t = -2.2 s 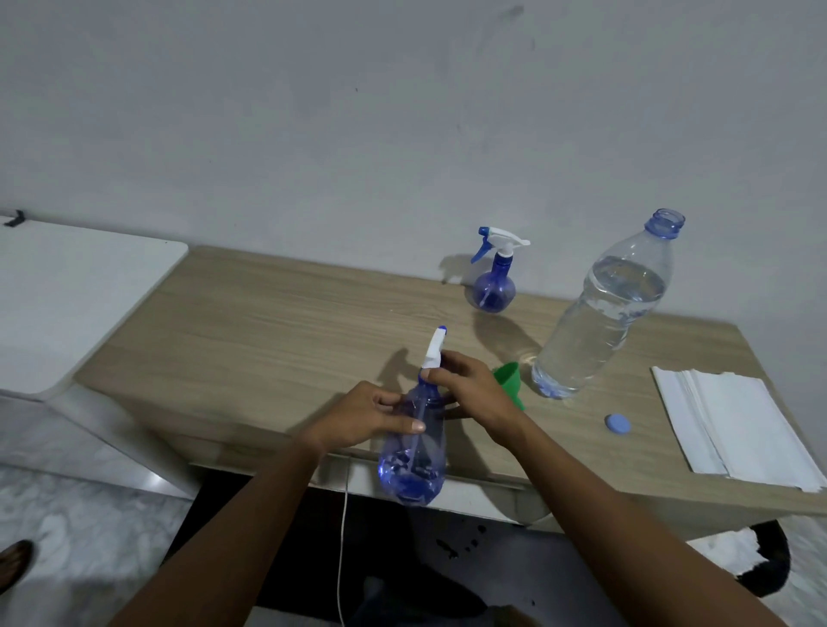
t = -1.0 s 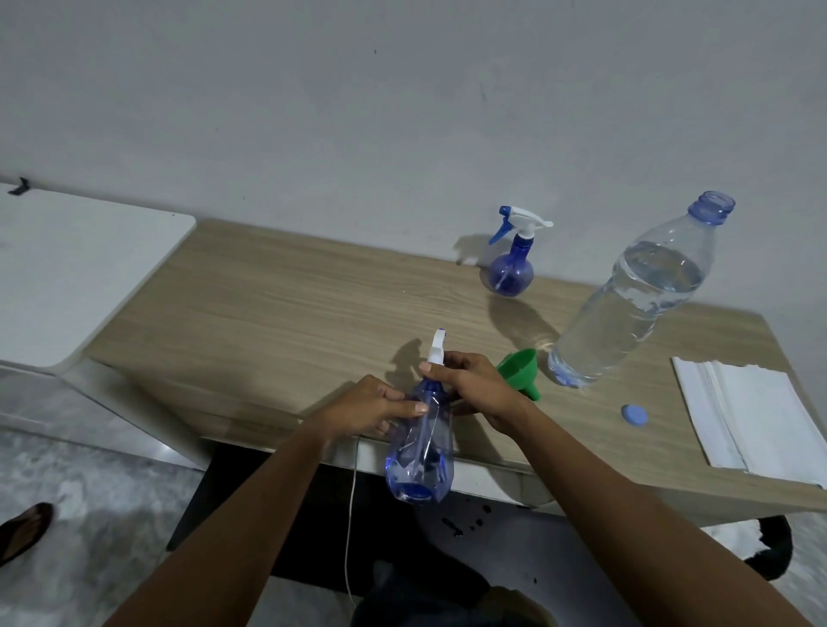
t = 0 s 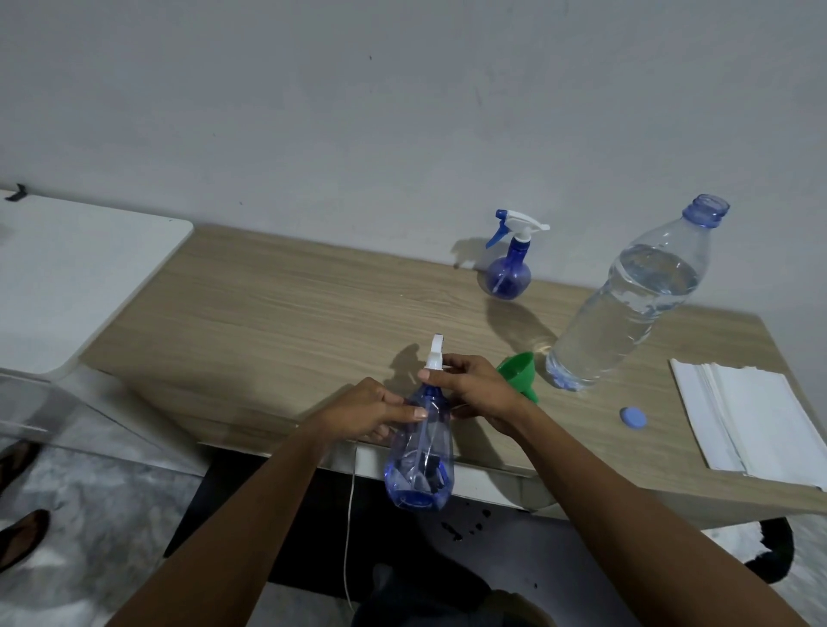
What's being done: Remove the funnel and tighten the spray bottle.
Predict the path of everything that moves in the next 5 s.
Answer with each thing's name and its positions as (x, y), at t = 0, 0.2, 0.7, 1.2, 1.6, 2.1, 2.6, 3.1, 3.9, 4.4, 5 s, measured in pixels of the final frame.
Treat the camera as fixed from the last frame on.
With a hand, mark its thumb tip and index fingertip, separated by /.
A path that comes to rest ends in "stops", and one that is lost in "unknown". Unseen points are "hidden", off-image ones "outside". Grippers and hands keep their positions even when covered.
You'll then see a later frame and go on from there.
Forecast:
tall blue spray bottle: (421, 451) (424, 424) (446, 311) (447, 307) (446, 308) (446, 260) (452, 246) stops
round blue spray bottle: (508, 275) (508, 275) (508, 275) (508, 275) (508, 275) (508, 275) (508, 275) (504, 283) (444, 387) (443, 393) (445, 394)
white and blue spray head: (519, 224) (519, 224) (519, 224) (519, 224) (519, 224) (519, 224) (519, 224) (520, 230) (444, 320) (449, 341) (451, 338)
left hand: (428, 417)/(423, 423) (424, 390)/(428, 392) (455, 318)/(448, 295) (453, 317)/(445, 291) (451, 312)/(444, 294) (445, 259)/(441, 253) (457, 249)/(448, 236) (469, 279)/(454, 255) (430, 386)/(445, 365) (439, 395)/(441, 363) (435, 395)/(441, 366)
right hand: (417, 373)/(422, 366) (428, 352)/(446, 341) (455, 281)/(451, 269) (454, 289)/(453, 271) (454, 289)/(452, 272) (454, 241)/(458, 228) (486, 248)/(485, 245) (512, 246)/(524, 242) (435, 352)/(463, 347) (449, 376)/(451, 355) (445, 374)/(460, 364)

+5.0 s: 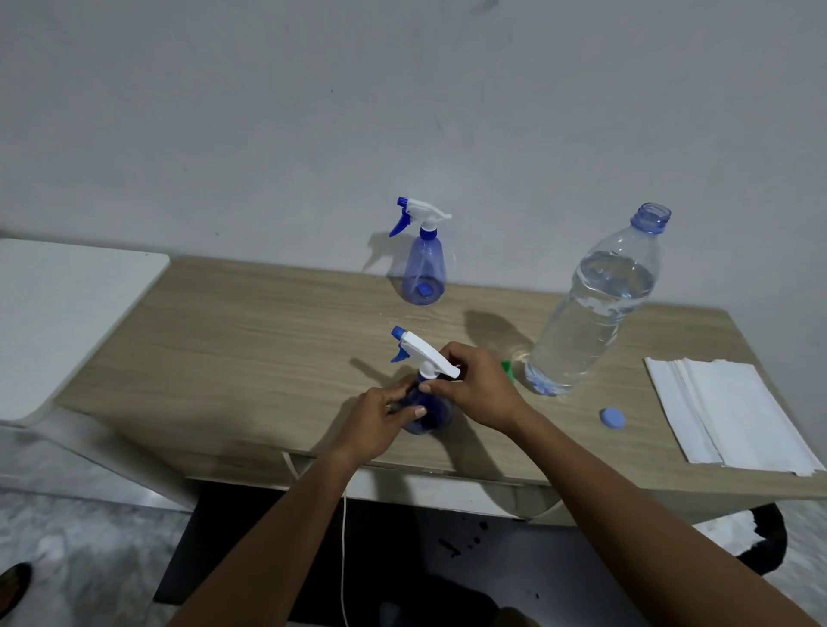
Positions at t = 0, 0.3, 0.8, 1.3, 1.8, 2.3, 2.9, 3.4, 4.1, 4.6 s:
right hand: (423, 389)/(437, 378) (427, 385)/(424, 372) (416, 386)/(440, 369) (414, 390)/(426, 362) (436, 388)/(426, 374) (420, 383)/(443, 370) (419, 388)/(427, 357) (435, 387)/(427, 370) (430, 387)/(429, 373) (419, 390)/(430, 362)

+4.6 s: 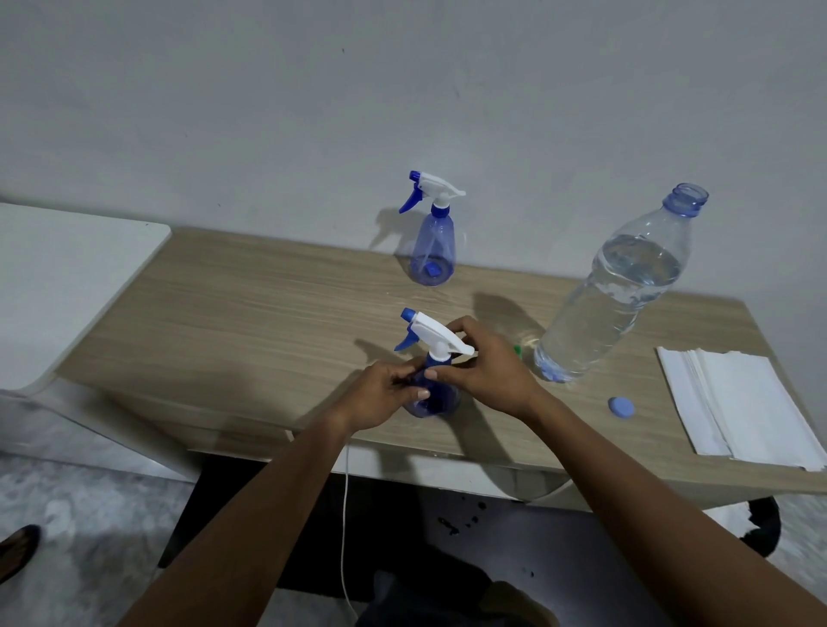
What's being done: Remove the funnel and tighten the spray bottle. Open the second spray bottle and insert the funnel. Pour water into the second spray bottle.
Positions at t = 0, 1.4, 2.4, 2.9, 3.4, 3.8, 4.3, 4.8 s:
round blue spray bottle: (434, 393) (436, 387) (446, 388) (475, 400) (492, 407) (493, 397) (494, 390) (501, 386)
green plastic funnel: (518, 349) (518, 349) (522, 374) (546, 336) (512, 358) (508, 340) stops
left hand: (422, 393)/(434, 363) (423, 391)/(438, 369) (442, 394)/(447, 370) (477, 402)/(477, 398) (501, 409)/(496, 388) (498, 398)/(495, 370) (500, 391)/(484, 366) (500, 390)/(500, 370)
right hand: (428, 374)/(440, 346) (452, 334)/(452, 326) (487, 387)/(517, 342) (535, 346)/(522, 316) (523, 380)/(513, 333) (593, 333)/(606, 323) (589, 298)/(659, 254) (594, 295)/(650, 263)

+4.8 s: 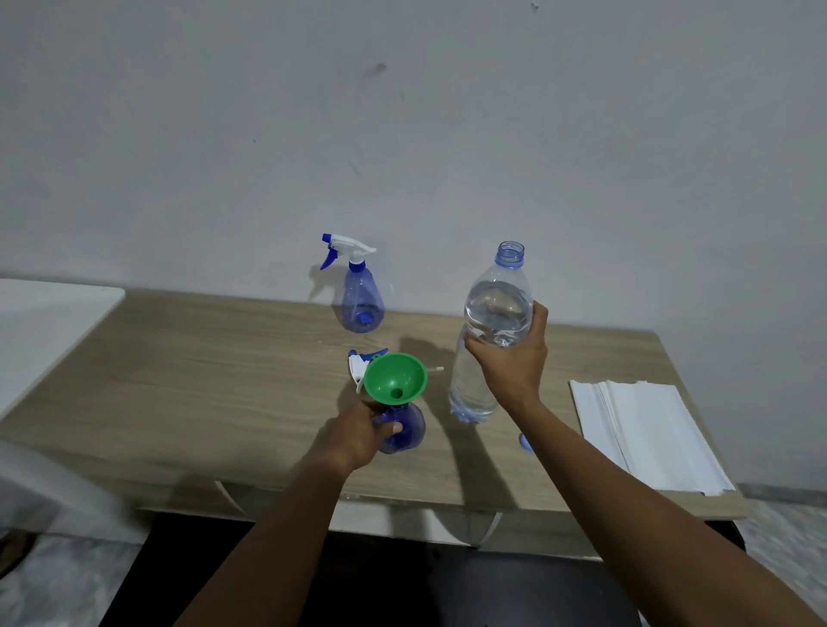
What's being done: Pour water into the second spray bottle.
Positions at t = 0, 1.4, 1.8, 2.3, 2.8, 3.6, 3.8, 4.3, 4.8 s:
large clear water bottle: (492, 332) (502, 443) (511, 460) (517, 474) (522, 479) stops
right hand: (468, 337)/(513, 306) (470, 437)/(478, 367) (470, 453)/(473, 386) (468, 465)/(468, 394) stops

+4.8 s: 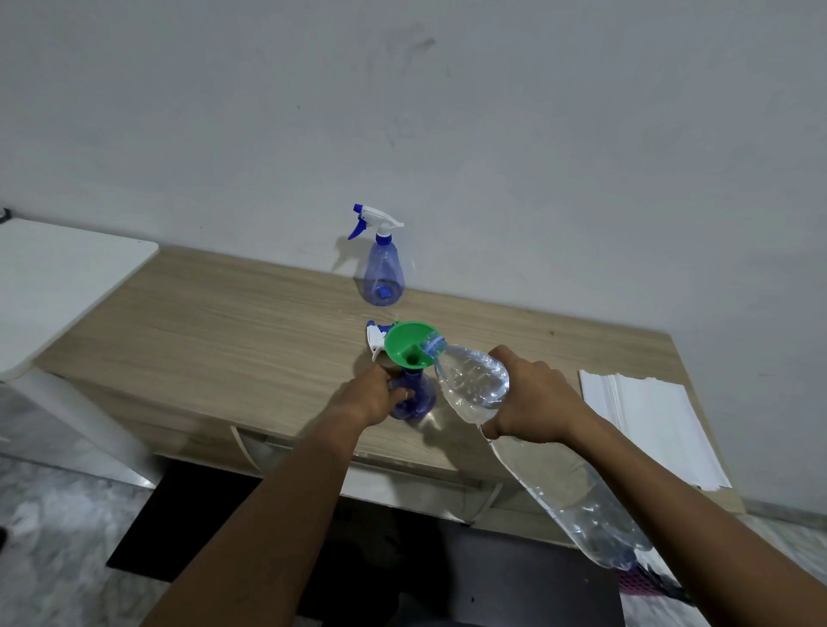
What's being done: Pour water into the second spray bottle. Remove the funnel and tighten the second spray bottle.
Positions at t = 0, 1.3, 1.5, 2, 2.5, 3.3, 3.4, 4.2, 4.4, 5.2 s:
round blue spray bottle: (412, 394) (412, 395) (412, 395) (412, 394) (413, 393) (408, 399) (408, 399) (377, 381) (378, 381) (362, 378)
green plastic funnel: (412, 346) (412, 346) (412, 346) (412, 346) (412, 346) (412, 346) (410, 343) (418, 371) (418, 373) (374, 356)
large clear water bottle: (532, 447) (530, 446) (525, 438) (511, 339) (525, 305) stops
left hand: (414, 395)/(412, 368) (413, 396)/(413, 372) (414, 396)/(415, 365) (413, 398)/(414, 372) (413, 395)/(411, 385) (398, 392)/(414, 383) (398, 393)/(413, 378) (375, 379)/(381, 366) (375, 379)/(381, 366) (359, 380)/(361, 368)
right hand: (479, 431)/(483, 365) (479, 433)/(483, 369) (477, 426)/(482, 359) (490, 339)/(528, 295) (495, 305)/(558, 273) (401, 377)/(428, 335) (401, 374)/(425, 339) (416, 400)/(440, 359) (421, 403)/(441, 361) (386, 344)/(393, 326)

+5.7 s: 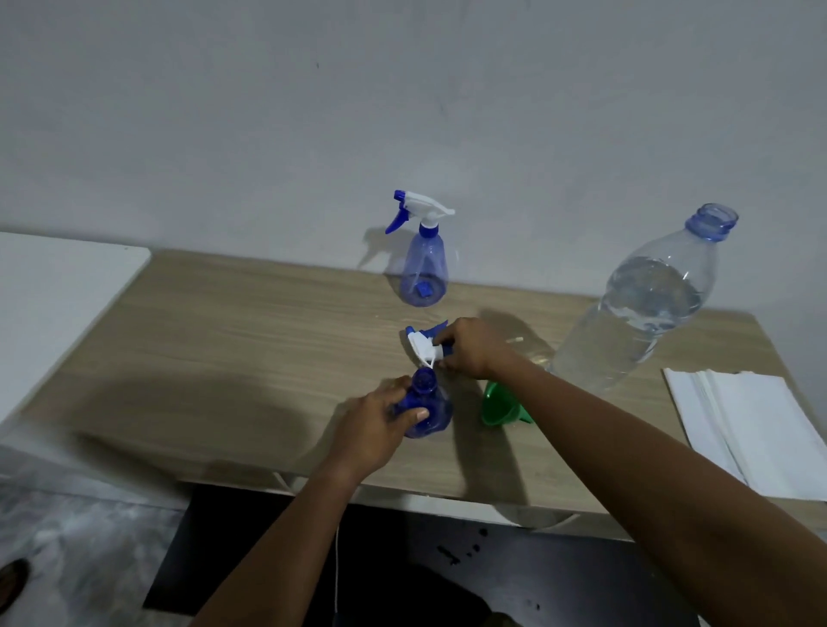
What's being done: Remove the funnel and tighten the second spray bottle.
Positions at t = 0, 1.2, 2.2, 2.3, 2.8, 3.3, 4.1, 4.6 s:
white and blue spray head: (425, 344) (445, 300) (420, 352) (420, 352) (431, 351) stops
left hand: (422, 409)/(424, 388) (421, 409)/(423, 387) (420, 409)/(423, 399) (419, 409)/(423, 397) (416, 409)/(420, 392) (421, 407)/(423, 391) (421, 409)/(422, 397) (413, 408)/(419, 405)
right hand: (440, 362)/(434, 343) (443, 338)/(433, 319) (428, 387)/(414, 373) (426, 390)/(418, 375) (409, 396)/(426, 373) (422, 387)/(415, 375) (432, 384)/(420, 368) (419, 393)/(432, 374)

